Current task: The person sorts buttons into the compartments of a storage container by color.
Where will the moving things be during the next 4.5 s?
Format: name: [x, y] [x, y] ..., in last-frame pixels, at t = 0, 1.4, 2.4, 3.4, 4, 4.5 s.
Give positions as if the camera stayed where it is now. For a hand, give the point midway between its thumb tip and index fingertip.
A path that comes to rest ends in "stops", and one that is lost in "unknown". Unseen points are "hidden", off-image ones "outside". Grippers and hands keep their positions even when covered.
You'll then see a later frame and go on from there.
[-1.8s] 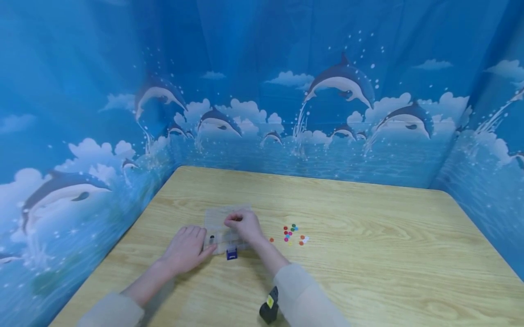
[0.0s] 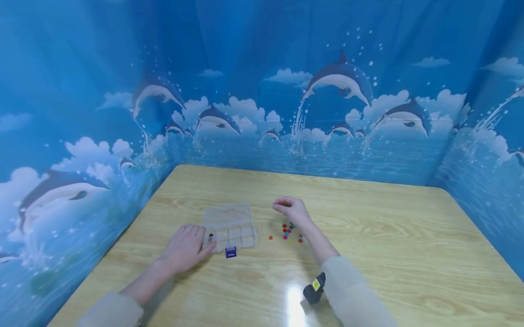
yellow button: [290, 240] [290, 240] [289, 241] [287, 238] [288, 223] [280, 218]
right hand: [273, 205] [288, 231] [286, 241] [289, 237] [288, 223] [281, 218]

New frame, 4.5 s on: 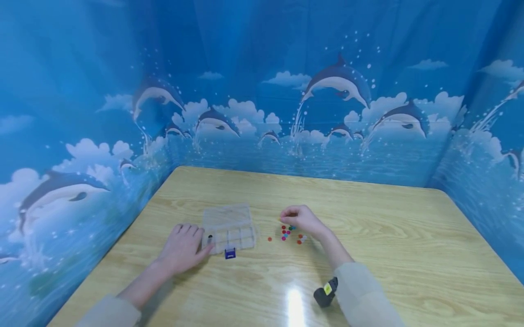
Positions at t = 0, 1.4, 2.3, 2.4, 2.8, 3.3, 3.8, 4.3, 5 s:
yellow button: [279, 219] [256, 214] [238, 216] [235, 216] [229, 218] [225, 223] [223, 226] [224, 234] [224, 234]
right hand: [280, 219] [256, 215] [236, 216] [234, 216] [228, 217] [223, 221] [221, 224] [221, 225] [229, 215]

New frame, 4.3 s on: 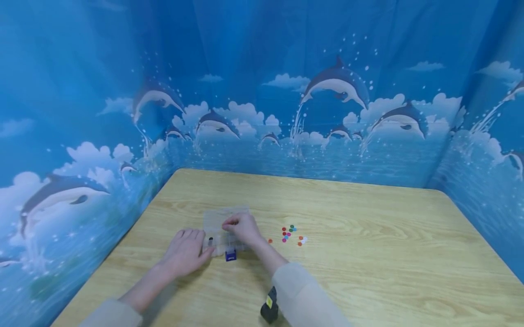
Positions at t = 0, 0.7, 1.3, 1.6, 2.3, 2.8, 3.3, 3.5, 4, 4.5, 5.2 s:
right hand: [222, 226] [229, 216] [251, 206] [261, 203] [285, 202] [289, 208] [290, 214] [290, 217] [290, 223] [291, 225] [292, 227]

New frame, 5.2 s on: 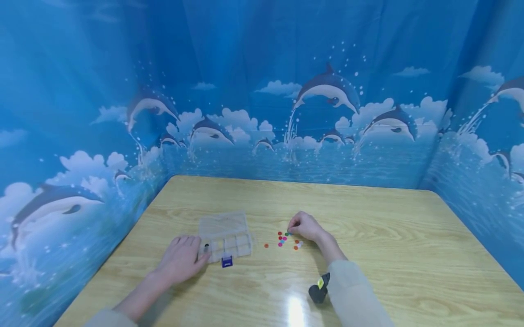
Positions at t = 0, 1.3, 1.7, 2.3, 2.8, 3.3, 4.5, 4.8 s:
green button: [288, 230] [286, 219] [282, 215] [272, 216] [262, 217] [251, 220] [233, 228] [232, 230]
right hand: [289, 231] [286, 218] [282, 215] [273, 216] [263, 218] [252, 219] [234, 228] [232, 230]

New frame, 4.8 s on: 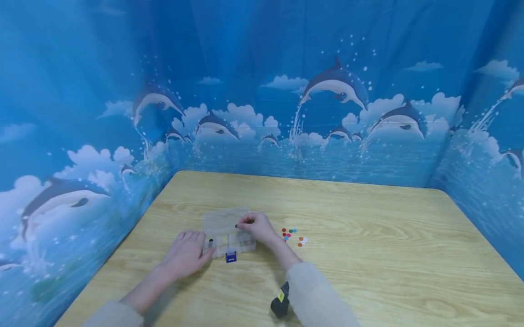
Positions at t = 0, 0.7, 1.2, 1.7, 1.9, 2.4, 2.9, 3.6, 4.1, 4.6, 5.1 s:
right hand: [237, 226] [237, 226] [245, 217] [262, 209] [267, 208] [282, 210] [292, 212] [290, 223] [289, 227] stops

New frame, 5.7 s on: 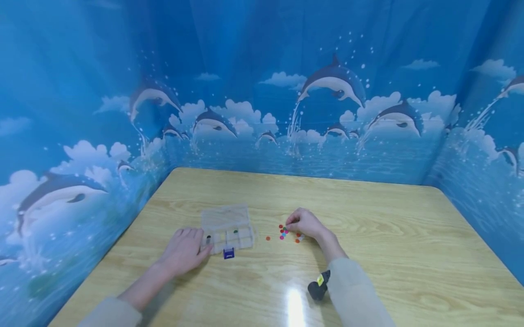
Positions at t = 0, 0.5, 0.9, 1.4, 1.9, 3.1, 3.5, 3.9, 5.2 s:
green button: [285, 227] [285, 228] [283, 227] [285, 228] [287, 222] [270, 214] [264, 215] [252, 217] [233, 228]
right hand: [286, 226] [284, 228] [283, 228] [285, 229] [287, 221] [271, 213] [265, 214] [254, 216] [234, 227]

